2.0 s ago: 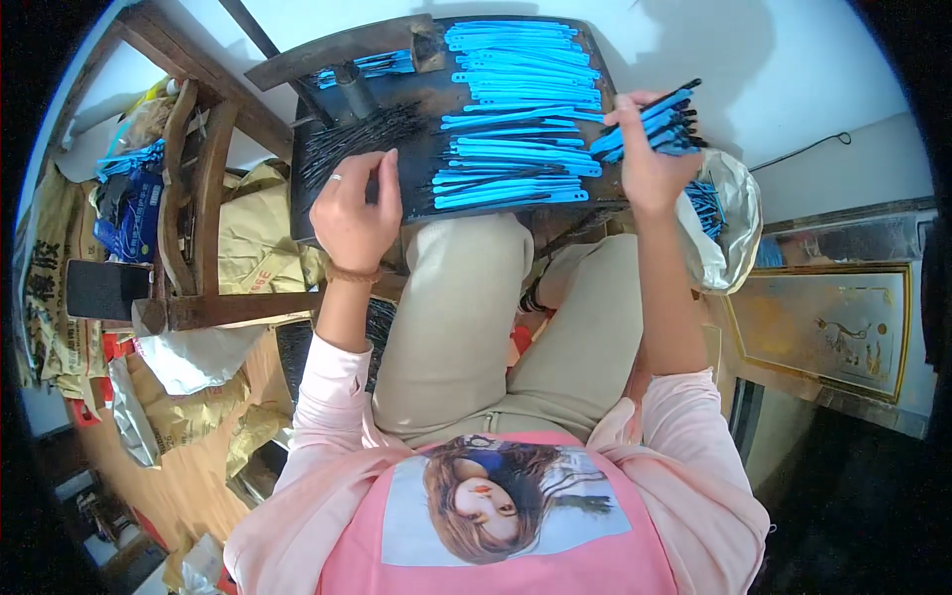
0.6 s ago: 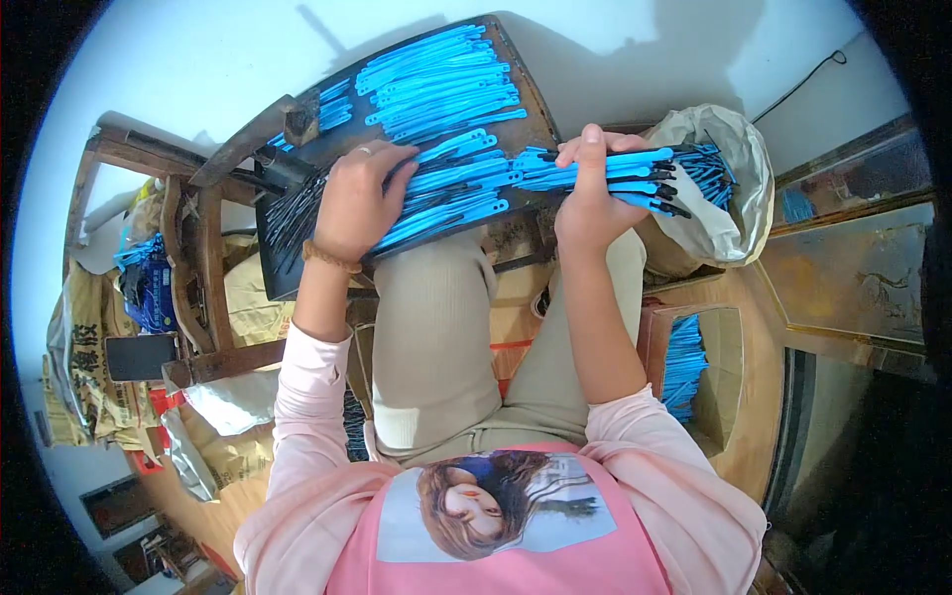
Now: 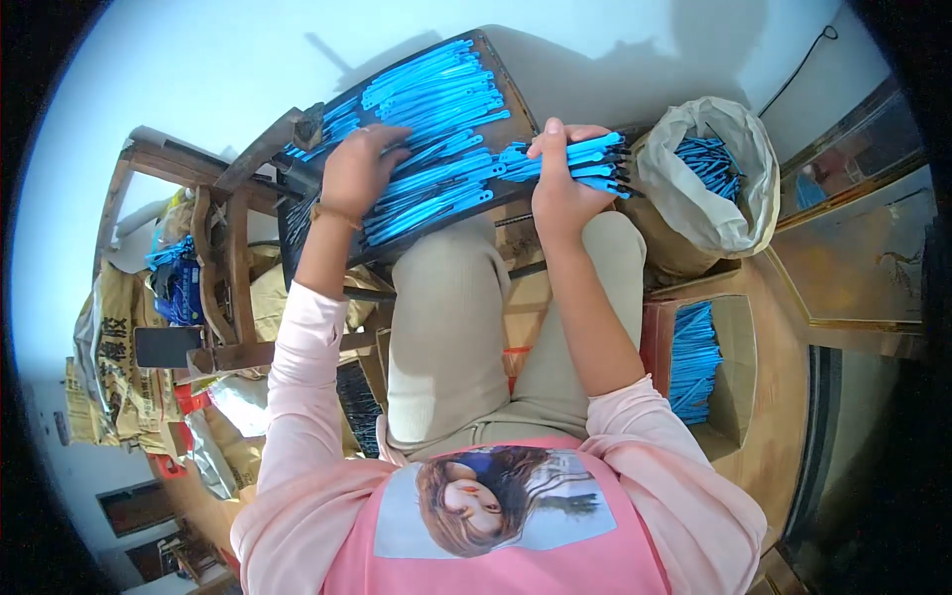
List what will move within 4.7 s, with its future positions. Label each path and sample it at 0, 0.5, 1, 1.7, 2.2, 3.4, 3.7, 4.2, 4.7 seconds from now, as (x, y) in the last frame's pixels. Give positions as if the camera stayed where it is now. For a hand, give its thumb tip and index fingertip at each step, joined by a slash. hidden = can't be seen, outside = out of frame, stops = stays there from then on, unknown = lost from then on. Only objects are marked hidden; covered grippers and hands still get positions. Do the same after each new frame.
bundle of blue plastic strips with black tips: (562, 162) (562, 158) (563, 161) (461, 112) (431, 180) (422, 192) stops
left hand: (402, 152)/(407, 134) (392, 144)/(396, 129) (395, 161)/(403, 148) (383, 168)/(392, 145) (327, 214)/(328, 195) (347, 213)/(342, 201) (342, 218)/(339, 204) (356, 260)/(324, 222) (373, 253)/(378, 228)
right hand: (548, 125)/(569, 133) (541, 123)/(564, 129) (548, 129)/(577, 133) (432, 125)/(430, 101) (429, 173)/(402, 152) (443, 208)/(379, 171) (443, 212)/(384, 178) (432, 213)/(390, 179) (424, 216)/(394, 173)

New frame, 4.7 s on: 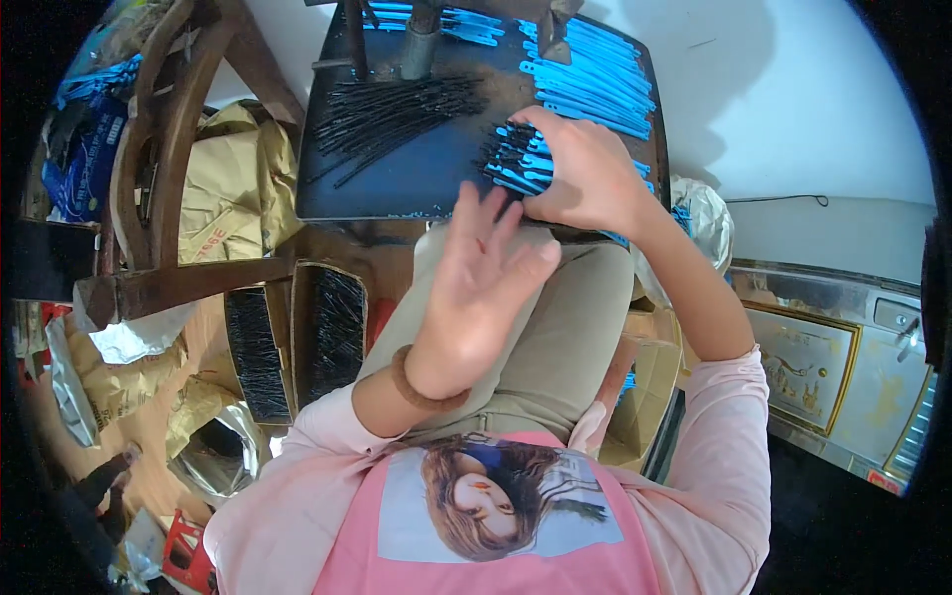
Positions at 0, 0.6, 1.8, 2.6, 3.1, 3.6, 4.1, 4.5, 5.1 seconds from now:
bundle of blue plastic strips with black tips: (543, 164) (572, 148) (614, 164) (715, 287) (706, 261) (690, 266) (683, 268) (687, 275) (703, 285)
left hand: (543, 245)/(484, 184) (601, 230)/(584, 162) (589, 205)/(591, 122) (671, 350)/(727, 289) (615, 356)/(649, 315) (605, 358)/(635, 328) (600, 362)/(630, 332) stops
right hand: (536, 197)/(519, 125) (555, 180)/(549, 104) (567, 178)/(648, 108) (743, 282)/(734, 269) (733, 251)/(727, 248) (717, 250)/(708, 247) (705, 254)/(694, 249) (706, 259)/(694, 251) (711, 269)/(710, 262)

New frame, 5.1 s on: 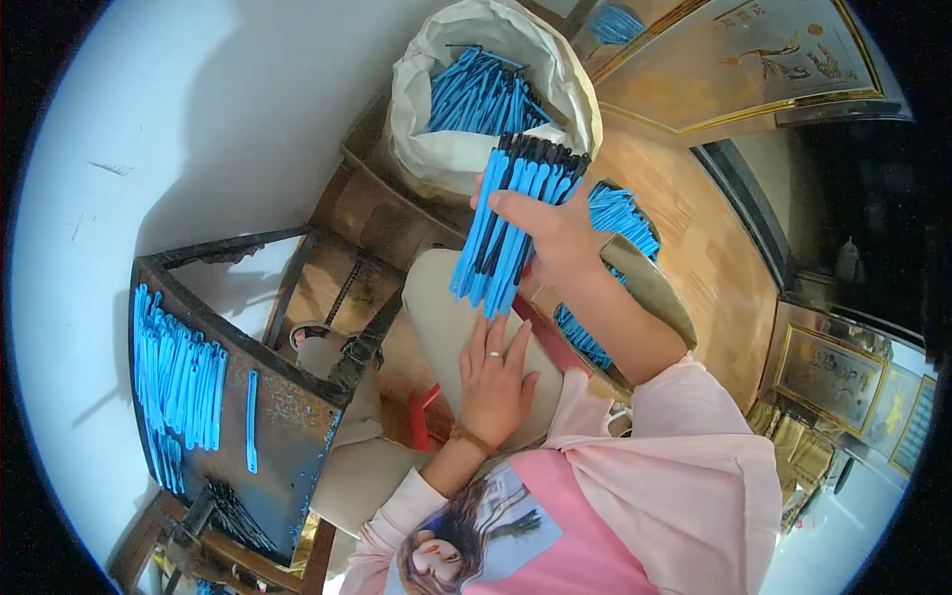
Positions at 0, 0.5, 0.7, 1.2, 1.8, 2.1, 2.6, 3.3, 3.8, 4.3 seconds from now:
bundle of blue plastic strips with black tips: (513, 223) (534, 249) (487, 367) (412, 522) (341, 512) (341, 498) hidden hidden hidden (521, 353)
left hand: (532, 378)/(526, 324) (469, 311)/(463, 284) (437, 290)/(479, 264) (338, 365)/(385, 328) (289, 407)/(316, 375) (288, 382)/(310, 351) (334, 399)/(365, 368) (327, 434)/(341, 430) (334, 401)/(333, 404) (560, 351)/(546, 350)
right hand: (492, 200)/(495, 164) (553, 221)/(529, 213) (500, 222)/(482, 196) unknown

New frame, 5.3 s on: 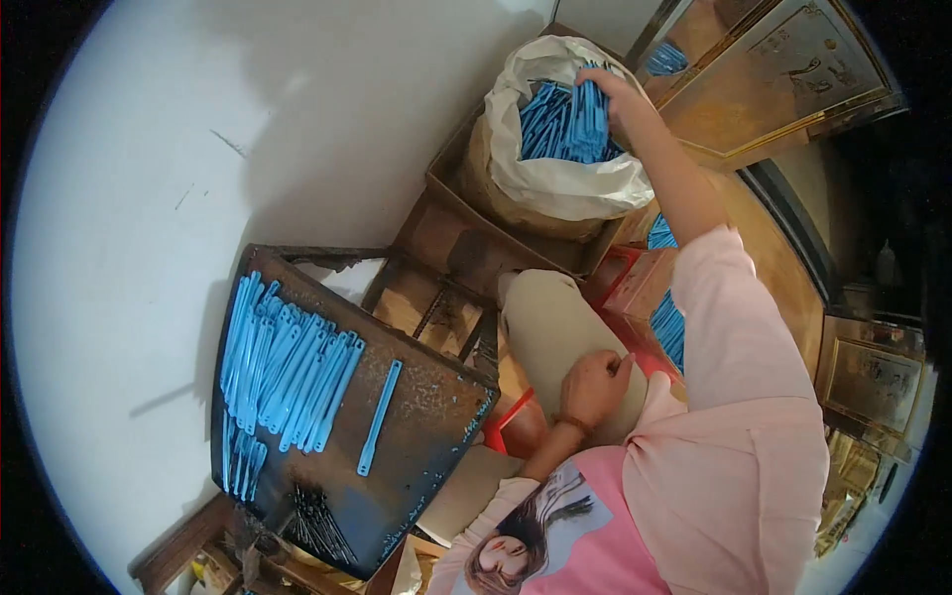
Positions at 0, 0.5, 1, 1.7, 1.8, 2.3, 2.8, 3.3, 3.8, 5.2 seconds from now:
bundle of blue plastic strips with black tips: (589, 116) (550, 124) (564, 132) (564, 132) (564, 132) (564, 132) (564, 132) hidden hidden hidden
blue plastic strip: (379, 416) (379, 416) (379, 416) (379, 416) (379, 416) (379, 416) (379, 416) (377, 412) (398, 495) hidden
left hand: (630, 358)/(613, 373) (625, 354)/(610, 372) (633, 357)/(617, 371) (630, 354)/(613, 368) (630, 353)/(611, 364) (624, 371)/(609, 370) (450, 530)/(433, 526) (325, 533)/(309, 533) (314, 530)/(301, 528) (294, 494)/(289, 497)
right hand: (575, 81)/(577, 85) (538, 83)/(556, 89) (585, 61)/(602, 79) (701, 71)/(579, 55) (751, 97)/(583, 55) (816, 304)/(642, 349) (441, 433)/(414, 412) (411, 389)/(407, 380) (410, 457)/(387, 440) (295, 508)/(298, 494)

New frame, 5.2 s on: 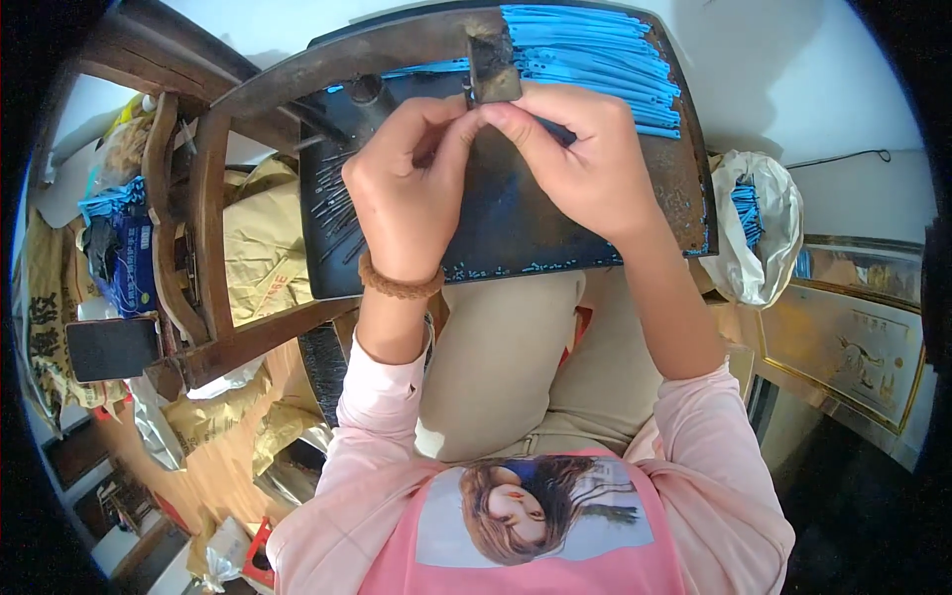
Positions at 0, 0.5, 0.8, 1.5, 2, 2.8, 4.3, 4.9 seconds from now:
blue plastic strip: hidden hidden (504, 150) (652, 137) (667, 149) (734, 163) (580, 140) (576, 138)
blue plastic strip: (643, 129) (643, 129) (643, 129) (643, 129) (617, 153) (725, 216) (517, 118) (509, 119)
thin black plastic rod: hidden hidden hidden hidden hidden (459, 165) (468, 107) (468, 103)
thin black plastic rod: hidden (450, 98) (451, 119) hidden hidden hidden (547, 129) (537, 131)
left hand: (472, 115)/(456, 112) (455, 124)/(437, 119) (466, 150)/(450, 148) (384, 204)/(383, 184) (375, 164)/(378, 146) (449, 166)/(454, 150) (463, 118)/(462, 100) (461, 112)/(460, 96)
right hand: (492, 115)/(503, 116) (478, 128)/(484, 116) (470, 154)/(472, 127) (640, 142)/(643, 120) (665, 161)/(673, 148) (687, 149)/(677, 125) (519, 122)/(519, 88) (517, 124)/(514, 95)

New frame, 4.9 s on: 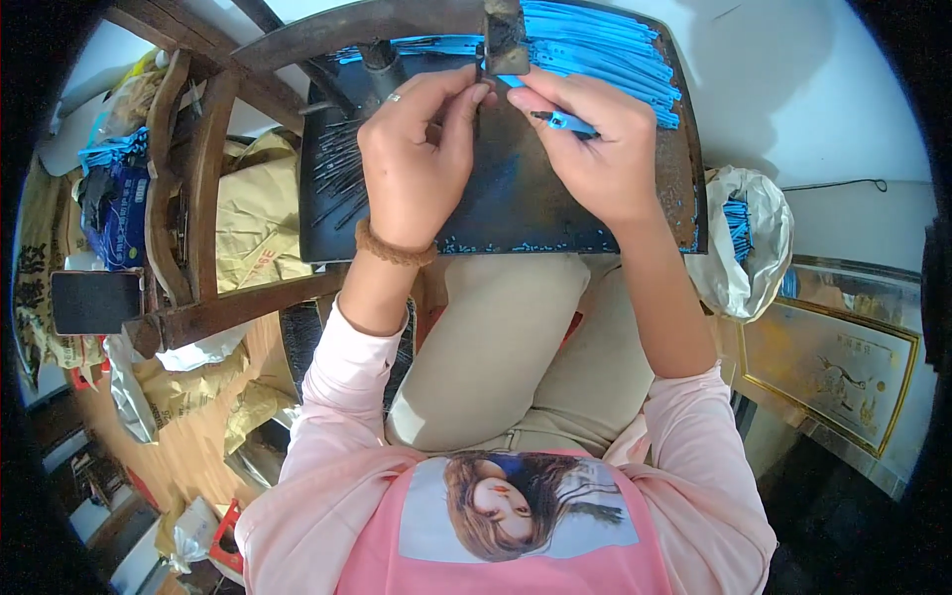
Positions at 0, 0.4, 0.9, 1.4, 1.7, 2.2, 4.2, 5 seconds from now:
blue plastic strip: (577, 126) (572, 130) (563, 126) (562, 123) (559, 120) (563, 124) (567, 120) (557, 138)
blue plastic strip: (521, 85) (515, 87) (506, 83) (503, 81) (501, 79) (509, 84) (514, 87) (520, 115)
thin black plastic rod: (541, 116) (534, 121) (522, 119) (519, 113) (515, 109) (525, 114) hidden (519, 144)
left hand: (470, 91)/(471, 75) (470, 95)/(469, 78) (463, 93)/(459, 76) (468, 90)/(464, 73) (467, 90)/(462, 70) (470, 94)/(466, 78) (463, 97)/(460, 87) (482, 119)/(477, 114)
right hand: (522, 107)/(523, 80) (523, 109)/(523, 82) (520, 107)/(515, 75) (504, 118)/(516, 65) (521, 92)/(524, 64) (522, 109)/(517, 76) (529, 104)/(521, 78) (519, 127)/(521, 105)

